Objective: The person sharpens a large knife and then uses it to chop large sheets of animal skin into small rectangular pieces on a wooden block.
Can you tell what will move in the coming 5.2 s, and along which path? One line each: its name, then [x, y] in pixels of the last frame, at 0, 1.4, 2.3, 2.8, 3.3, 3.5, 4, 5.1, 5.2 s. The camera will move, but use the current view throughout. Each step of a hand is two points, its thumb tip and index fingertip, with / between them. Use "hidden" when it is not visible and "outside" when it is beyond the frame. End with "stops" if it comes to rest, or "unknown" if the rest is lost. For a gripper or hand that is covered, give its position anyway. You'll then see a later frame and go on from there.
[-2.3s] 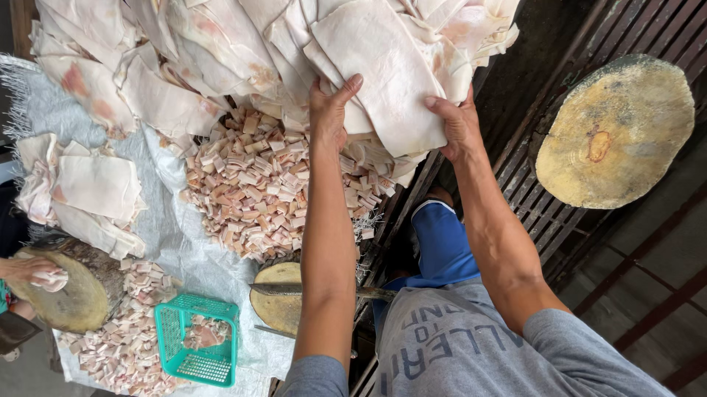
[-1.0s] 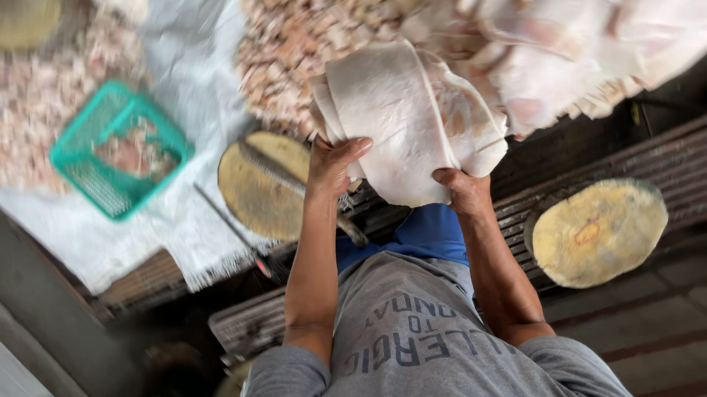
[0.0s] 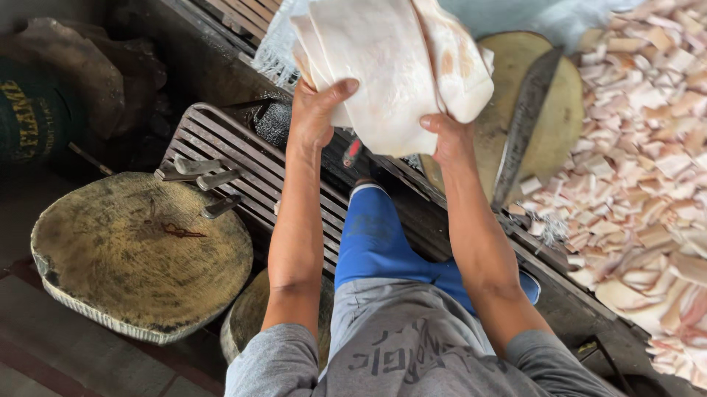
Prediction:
stack of pale skin sheets: [389, 72] [370, 12] stops
stack of pale skin sheets: hidden hidden hidden [701, 289] [704, 285] [706, 293] [701, 274] [689, 264] [691, 266]
left hand: [356, 89]/[347, 61] [640, 156]/[675, 83] [703, 301]/outside outside outside outside outside outside [706, 261]/outside
right hand: [426, 120]/[434, 73] [661, 175]/[689, 157] [686, 327]/[680, 323] [702, 324]/[692, 323] outside outside [705, 316]/outside [674, 286]/[681, 269] [675, 287]/[683, 269]

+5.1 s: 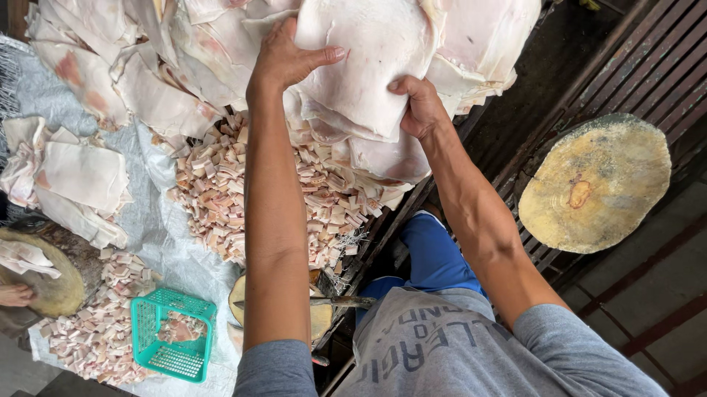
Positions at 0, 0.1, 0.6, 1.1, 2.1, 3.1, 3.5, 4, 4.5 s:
stack of pale skin sheets: [365, 64] [366, 61] [357, 65] [361, 116] [408, 56] [343, 290] [274, 373] outside [278, 395]
large long-bladed knife: [313, 301] [313, 301] [313, 301] [313, 301] [313, 301] [313, 301] [313, 301] [313, 301] [284, 307]
honing steel with red and black handle: [319, 360] [319, 360] [319, 360] [319, 360] [319, 360] [319, 360] [319, 360] [319, 360] [375, 352]
left hand: [345, 58]/[304, 11] [343, 60]/[306, 19] [323, 76]/[307, 43] [312, 138]/[302, 95] [381, 49]/[370, 28] outside/[263, 375] outside outside outside
right hand: [392, 84]/[378, 66] [391, 86]/[375, 66] [378, 90]/[374, 65] [389, 149]/[390, 128] [441, 31]/[450, 20] [333, 378]/[310, 327] outside outside [288, 362]/[278, 352]

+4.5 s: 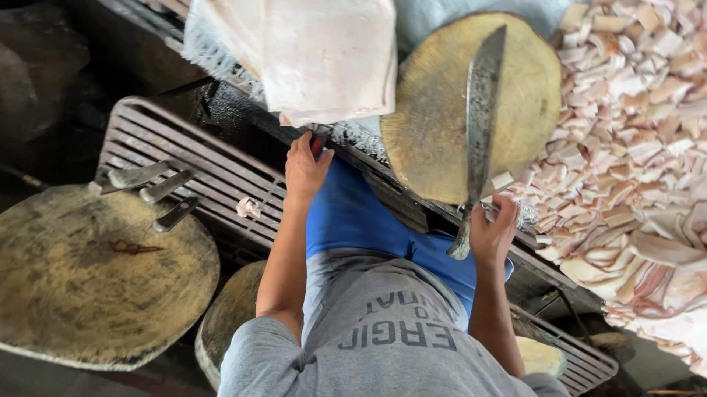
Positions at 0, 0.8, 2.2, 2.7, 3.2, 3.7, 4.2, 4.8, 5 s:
large long-bladed knife: [479, 132] [469, 183] [353, 168] [579, 290] [344, 188] [573, 274] [362, 205] [562, 260] [437, 174]
honing steel with red and black handle: [318, 141] [375, 204] [475, 246] [503, 307] [488, 243] [500, 299] [486, 251] [506, 297] [482, 247]
left hand: [328, 148]/[307, 136] [360, 216]/[368, 218] [407, 257]/[396, 259] [418, 291]/[412, 282] [402, 263]/[390, 264] [416, 289]/[414, 281] [402, 269]/[391, 271] [431, 284]/[427, 275] [420, 255]/[412, 251]
right hand: [475, 204]/[490, 193] [442, 257]/[448, 250] [427, 258]/[437, 256] [511, 298]/[515, 296] [448, 256]/[457, 253] [498, 276]/[506, 276] [453, 261]/[462, 257] [473, 282]/[478, 281] [428, 273]/[433, 273]

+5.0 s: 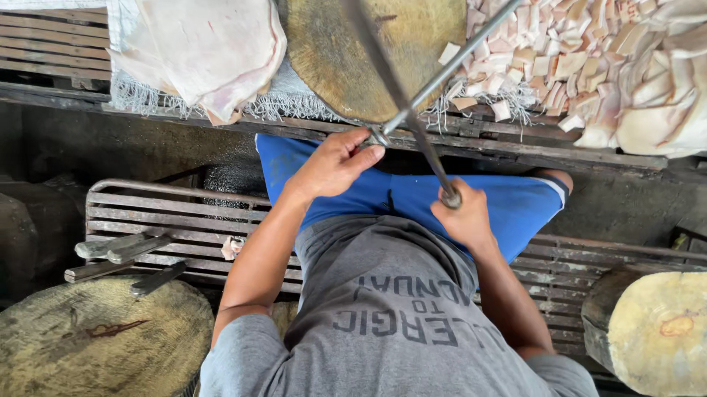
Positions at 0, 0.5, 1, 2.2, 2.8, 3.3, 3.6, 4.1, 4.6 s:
large long-bladed knife: [392, 83] [630, 81] [381, 91] [231, 43] [273, 65] [482, 55] [547, 68] [512, 84] [402, 69]
honing steel with red and black handle: [442, 75] [460, 112] [354, 73] [112, 63] stops
single pale skin sheet: hidden hidden hidden hidden [132, 28] outside [251, 14] [391, 45] [385, 55]
left hand: [387, 153]/[380, 158] [379, 189]/[379, 184] [332, 137]/[328, 142] [148, 95]/[132, 110] [171, 53]/[158, 63] [162, 8]/[142, 6] unknown
right hand: [435, 199]/[441, 198] [553, 155]/[564, 147] [418, 208]/[423, 206] [277, 137]/[278, 136] [315, 137]/[319, 147] [494, 153]/[500, 151] [523, 151]/[524, 160] [490, 162]/[499, 154] [429, 165]/[438, 129]

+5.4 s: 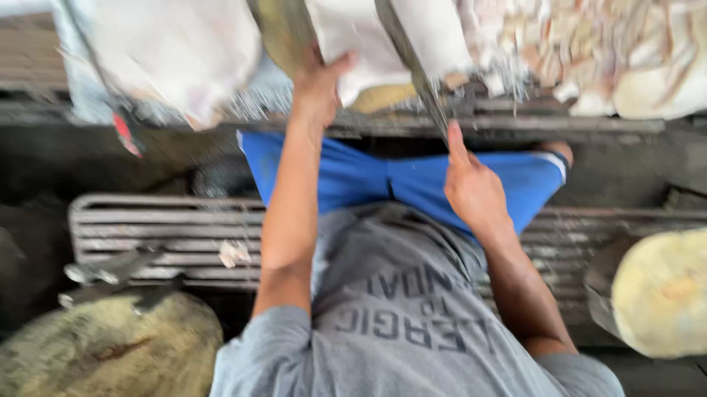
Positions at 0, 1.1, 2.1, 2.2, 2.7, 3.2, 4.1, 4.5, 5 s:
large long-bladed knife: [411, 61] [536, 61] [457, 56] [374, 62] [475, 69] [472, 66] [471, 59] [439, 66] [418, 65]
single pale skin sheet: [389, 39] [373, 70] [406, 42] [406, 42] [406, 42] [426, 33] [446, 23] stops
rectangular strip of skin: hidden hidden [316, 105] [309, 105] [320, 42] [314, 28] stops
left hand: [352, 59]/[338, 36] [359, 122]/[347, 103] [307, 127]/[308, 99] [298, 126]/[300, 94] [306, 63]/[296, 40] unknown
right hand: [454, 162]/[459, 123] [434, 145]/[433, 107] [449, 140]/[473, 108] [425, 149]/[423, 111] [476, 138]/[495, 95] [471, 139]/[490, 102] [472, 129]/[489, 89] [453, 129]/[460, 90] [428, 114]/[432, 70]

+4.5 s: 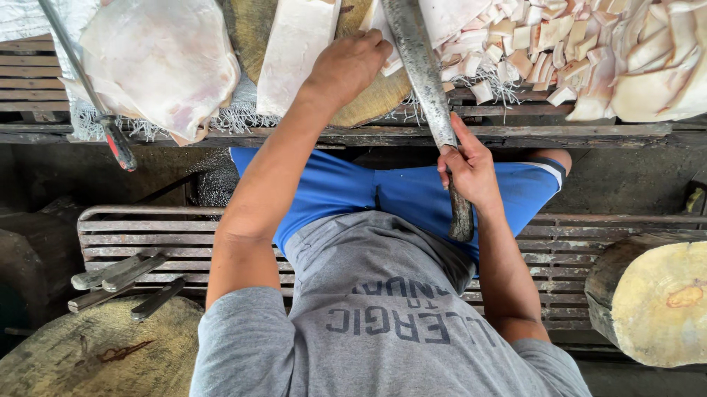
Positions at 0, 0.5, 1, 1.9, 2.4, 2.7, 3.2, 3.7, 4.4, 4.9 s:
large long-bladed knife: [429, 88] [407, 89] [393, 81] [325, 148] [243, 305] [233, 326] [239, 313] [246, 248] [473, 144] [485, 121]
small scrap of skin: hidden [381, 66] [379, 59] [259, 147] [219, 331] [232, 335] [239, 320] [224, 310] hidden hidden
left hand: [370, 61]/[377, 53] [377, 65]/[373, 52] [373, 58]/[366, 51] [263, 148]/[256, 144] [226, 333]/[225, 327] [232, 335]/[230, 329] [239, 320]/[236, 316] [205, 278]/[202, 276] unknown
right hand: [443, 149]/[450, 111] [417, 135]/[421, 93] [411, 140]/[414, 98] [379, 194]/[363, 158] [292, 299]/[271, 284] [275, 320]/[257, 306] [276, 312]/[261, 297] [290, 267]/[271, 242] [471, 207]/[490, 166] [482, 185]/[501, 144]

